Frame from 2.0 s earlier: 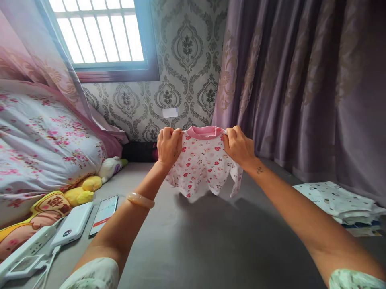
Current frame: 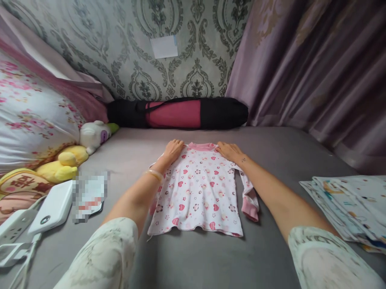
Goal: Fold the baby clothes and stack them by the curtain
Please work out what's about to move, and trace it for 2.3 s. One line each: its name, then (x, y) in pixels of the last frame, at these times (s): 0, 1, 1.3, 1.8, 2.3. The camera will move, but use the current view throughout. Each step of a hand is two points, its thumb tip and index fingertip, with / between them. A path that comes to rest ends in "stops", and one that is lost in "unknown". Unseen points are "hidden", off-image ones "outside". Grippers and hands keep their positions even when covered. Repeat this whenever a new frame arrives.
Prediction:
white and pink patterned baby shirt: (198, 189) (198, 189) (200, 185) (194, 181) (194, 181)
left hand: (185, 146)/(182, 147) (191, 145)/(188, 146) (195, 148)/(195, 142) (224, 160)/(227, 158) (226, 160)/(228, 155)
right hand: (216, 149)/(219, 148) (210, 145)/(211, 145) (240, 147)/(238, 151) (250, 192)/(250, 191) (270, 176)/(272, 176)

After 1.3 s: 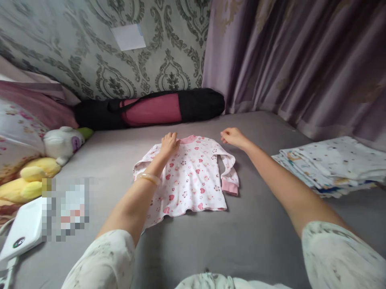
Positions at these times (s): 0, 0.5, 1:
left hand: (179, 141)/(178, 135) (207, 147)/(210, 146) (209, 148)/(211, 143)
right hand: (219, 133)/(219, 137) (232, 172)/(232, 171) (247, 155)/(248, 154)

